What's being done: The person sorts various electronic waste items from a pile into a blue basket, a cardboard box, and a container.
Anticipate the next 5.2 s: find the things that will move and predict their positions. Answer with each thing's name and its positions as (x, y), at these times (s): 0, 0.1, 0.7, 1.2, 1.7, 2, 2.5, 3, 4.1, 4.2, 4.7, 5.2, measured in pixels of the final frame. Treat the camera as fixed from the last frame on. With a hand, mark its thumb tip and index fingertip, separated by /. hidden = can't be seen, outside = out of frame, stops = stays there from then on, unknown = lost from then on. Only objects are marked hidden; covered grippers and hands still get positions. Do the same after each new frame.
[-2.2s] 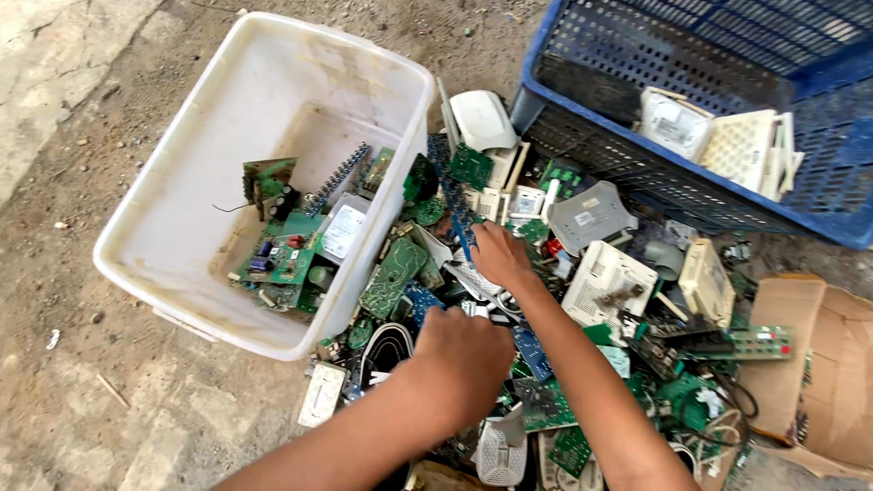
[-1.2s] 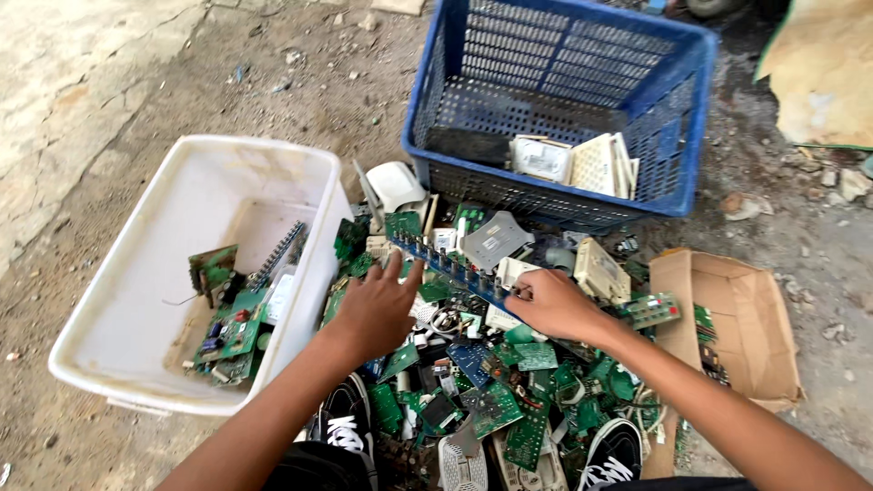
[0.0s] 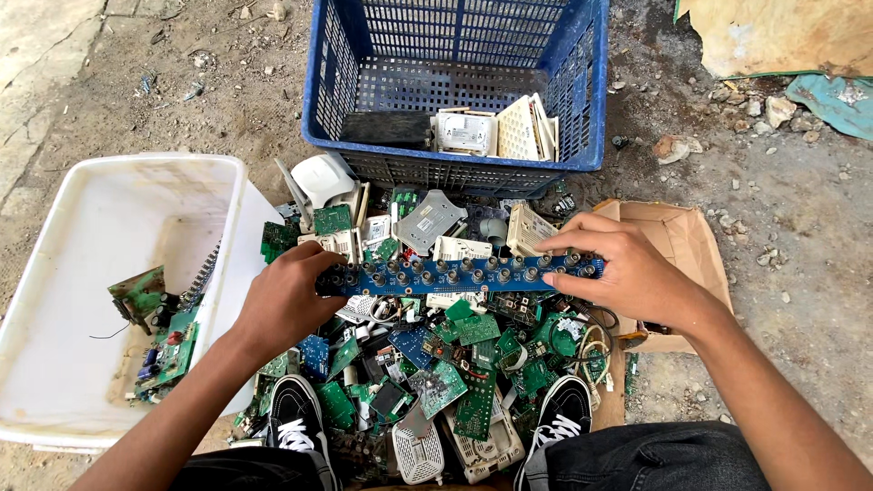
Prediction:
long blue circuit board with metal connectors: (460, 276) (458, 274) (449, 264) (460, 254) (455, 253) (454, 260) (458, 252) (460, 250) (320, 210) (271, 213) (181, 255) (183, 270)
left hand: (341, 299)/(343, 264) (339, 301)/(341, 266) (337, 294)/(345, 262) (353, 281)/(360, 244) (336, 276)/(350, 245) (337, 286)/(351, 254) (346, 281)/(358, 241) (337, 272)/(354, 251) (314, 339)/(312, 302) (288, 369)/(281, 357) (191, 358)/(183, 372) (228, 375)/(220, 380)
right hand: (551, 279)/(533, 249) (545, 277)/(528, 247) (541, 275)/(525, 236) (557, 265)/(531, 227) (542, 263)/(524, 224) (541, 268)/(527, 223) (549, 264)/(536, 221) (536, 254)/(529, 224) (362, 240)/(376, 206) (295, 241)/(313, 205) (170, 268)/(179, 256) (169, 327)/(187, 288)

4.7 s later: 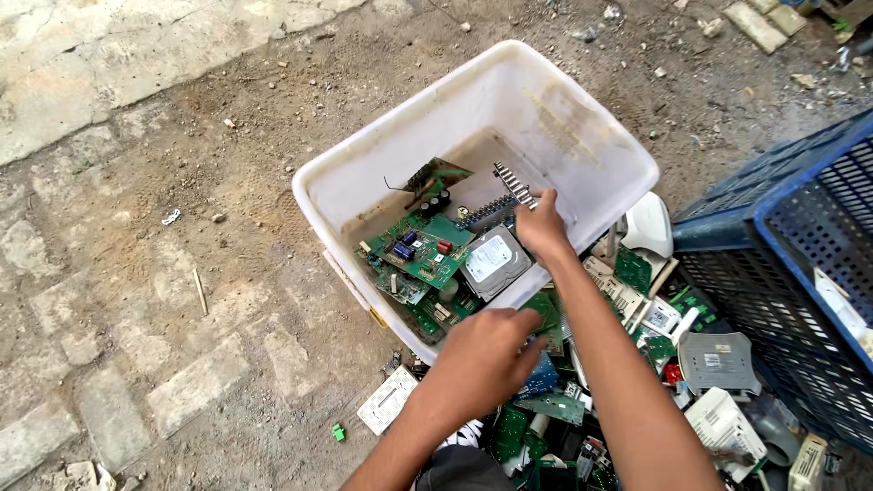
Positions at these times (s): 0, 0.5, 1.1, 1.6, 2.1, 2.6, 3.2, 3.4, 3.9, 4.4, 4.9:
long blue circuit board with metal connectors: (520, 191) (482, 188) stops
small narrow brown circuit board: (725, 458) (725, 458) (725, 458) (725, 458) (725, 458) (724, 462) (708, 426) (793, 477) outside outside outside
left hand: (540, 343)/(520, 346) (494, 346)/(477, 337) (524, 327)/(516, 322) outside outside outside outside outside outside outside outside
right hand: (524, 206)/(530, 198) (446, 229)/(471, 205) (516, 268)/(498, 253) outside outside outside/(763, 481) (740, 459)/(741, 448) outside outside outside outside

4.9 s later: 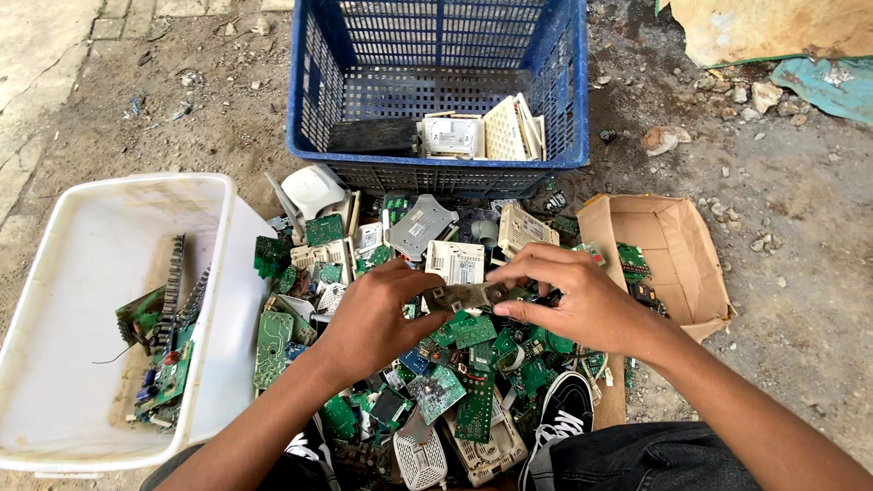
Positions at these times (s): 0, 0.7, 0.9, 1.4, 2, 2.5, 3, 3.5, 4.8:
small narrow brown circuit board: (464, 296) (561, 238) (616, 257) (630, 299) (635, 297) hidden hidden hidden hidden
left hand: (444, 312)/(445, 289) (566, 246)/(558, 229) (614, 263)/(609, 245) (626, 303)/(623, 289) (631, 302)/(621, 289) (484, 304)/(480, 300) (381, 369)/(384, 361) (360, 370)/(363, 367) (448, 314)/(454, 285)
right hand: (496, 307)/(484, 277) (522, 345)/(520, 339) (558, 339)/(554, 338) (616, 340)/(611, 343) (618, 341)/(614, 347) (582, 316)/(574, 313) (555, 314)/(548, 307) (506, 307)/(496, 292) (518, 361)/(509, 345)

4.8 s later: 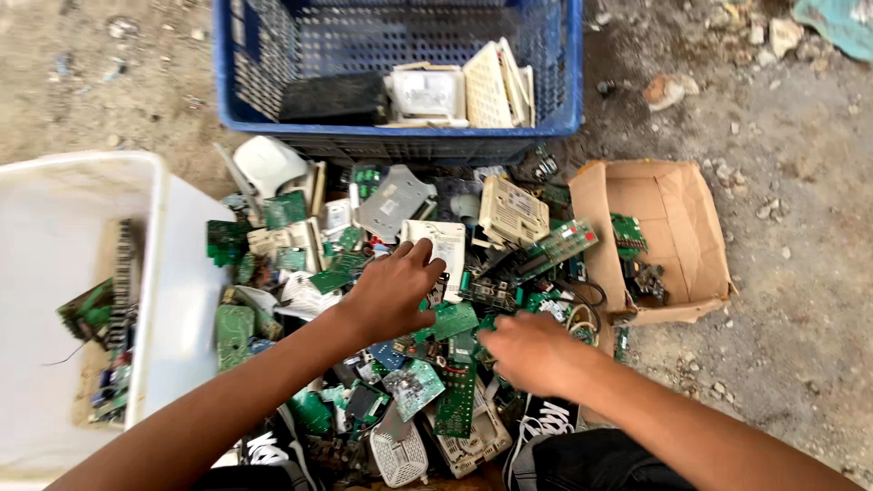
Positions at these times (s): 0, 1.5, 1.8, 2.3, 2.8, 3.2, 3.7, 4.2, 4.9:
small black component with white label: (438, 289) (356, 373) (365, 363) (371, 360) (369, 354) (375, 353) (498, 295) (631, 278) hidden
left hand: (424, 313)/(430, 279) (342, 391)/(367, 323) (351, 383)/(376, 324) (358, 375)/(381, 326) (360, 362)/(380, 317) (377, 376)/(385, 315) (488, 317)/(496, 276) (617, 289)/(627, 264) (610, 283)/(610, 265)
right hand: (502, 366)/(492, 346) (389, 369)/(392, 343) (399, 356)/(402, 340) (407, 356)/(421, 343) (404, 348)/(420, 340) (406, 349)/(412, 326) (543, 344)/(539, 326) (671, 330)/(667, 336) (688, 329)/(666, 307)

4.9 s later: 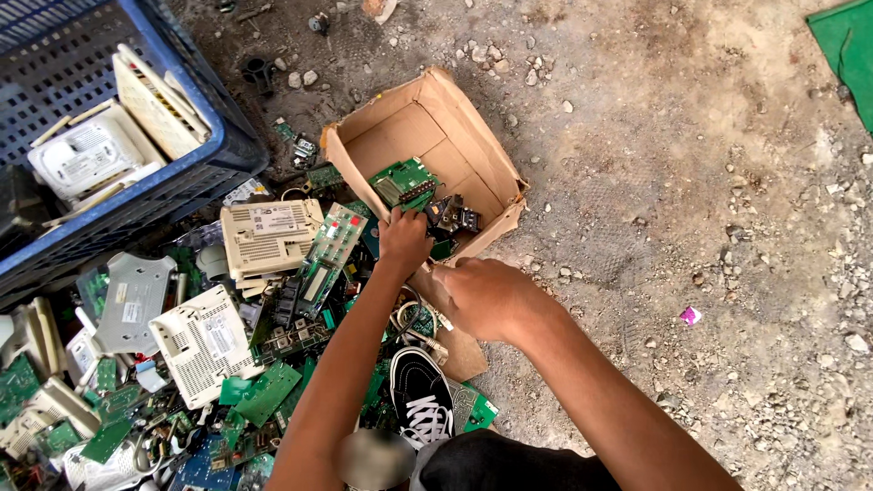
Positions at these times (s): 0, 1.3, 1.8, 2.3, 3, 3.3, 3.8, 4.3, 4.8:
square green circuit board with round black lens: hidden hidden hidden hidden (310, 453) outside outside outside outside
left hand: (430, 238)/(421, 219) outside outside (390, 428)/(380, 421) (320, 463)/(283, 480) outside outside outside outside
right hand: (454, 299)/(438, 276) (265, 393)/(270, 369) (217, 455)/(212, 434) (259, 454)/(275, 436) (268, 422)/(254, 399) outside/(175, 478) outside outside outside

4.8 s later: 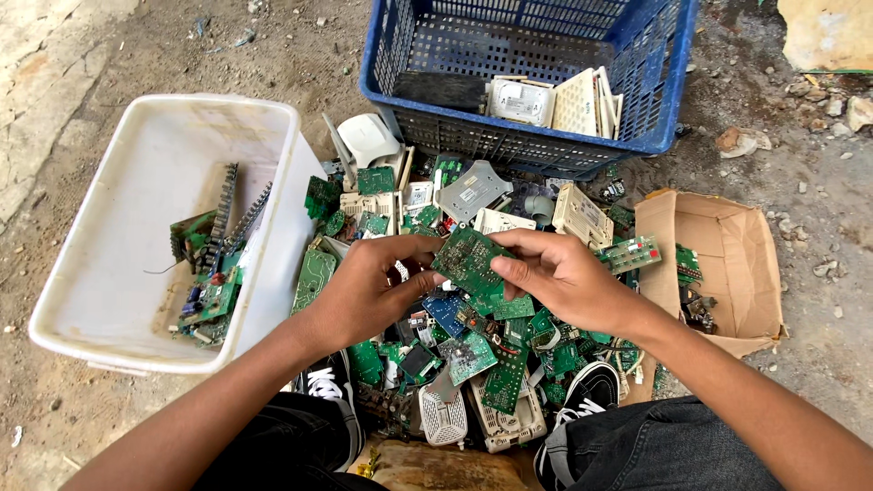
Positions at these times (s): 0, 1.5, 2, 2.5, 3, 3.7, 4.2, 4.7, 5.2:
square green circuit board with round black lens: (471, 261) (507, 259) (511, 269) (521, 235) (506, 238) (523, 241) (639, 245) (702, 280) (681, 288)
left hand: (438, 274)/(447, 241) (487, 260)/(493, 236) (488, 249)/(488, 278) (494, 251)/(500, 236) (503, 258)/(495, 199) (513, 270)/(514, 210) (622, 264)/(634, 218) (628, 357)/(630, 350) (643, 337)/(645, 338)
right hand: (501, 263)/(478, 247) (535, 262)/(513, 252) (539, 256)/(540, 310) (556, 218)/(545, 271) (533, 257)/(522, 219) (538, 273)/(540, 206) (650, 265)/(656, 225) (697, 287)/(720, 284) (658, 303)/(668, 306)

